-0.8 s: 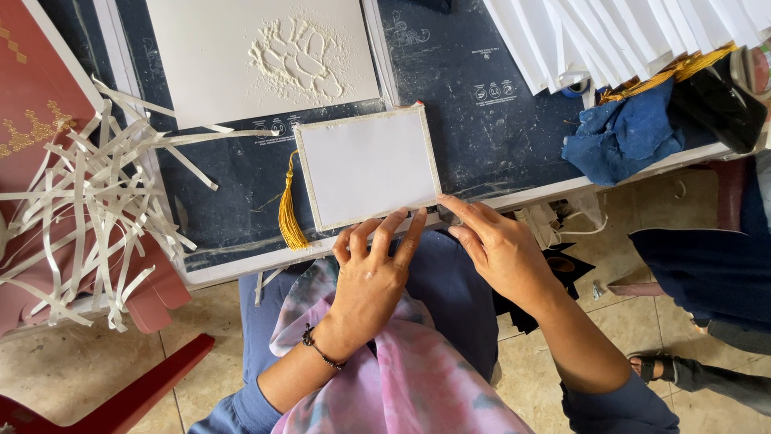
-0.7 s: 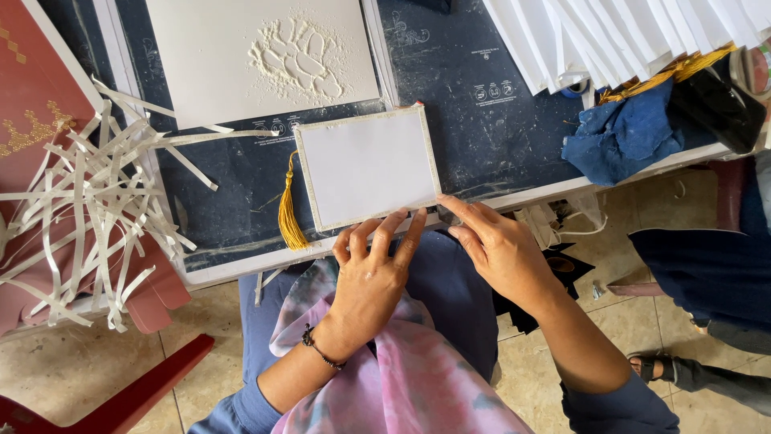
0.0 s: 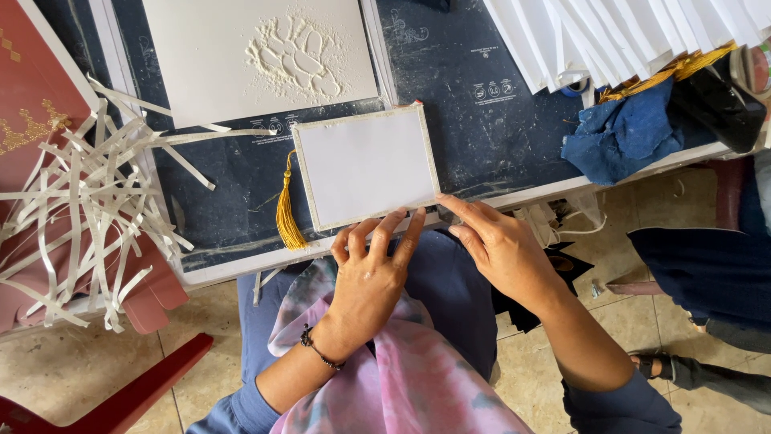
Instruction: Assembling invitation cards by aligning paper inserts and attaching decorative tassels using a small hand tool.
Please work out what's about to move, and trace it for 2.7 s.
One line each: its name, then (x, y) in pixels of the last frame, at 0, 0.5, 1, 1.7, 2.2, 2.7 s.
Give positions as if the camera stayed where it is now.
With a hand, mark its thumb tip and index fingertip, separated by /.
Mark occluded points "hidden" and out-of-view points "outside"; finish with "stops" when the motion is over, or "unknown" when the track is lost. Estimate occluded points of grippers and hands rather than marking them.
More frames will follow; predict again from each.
left hand: (390, 254)/(425, 214) (391, 252)/(427, 212) (389, 250)/(430, 212) (389, 253)/(431, 213) (439, 203)/(430, 192) (413, 197)/(408, 203)
right hand: (451, 227)/(431, 199) (452, 225)/(432, 199) (451, 222)/(433, 191) (453, 220)/(434, 195) (462, 200)/(456, 187) (449, 195)/(446, 196)

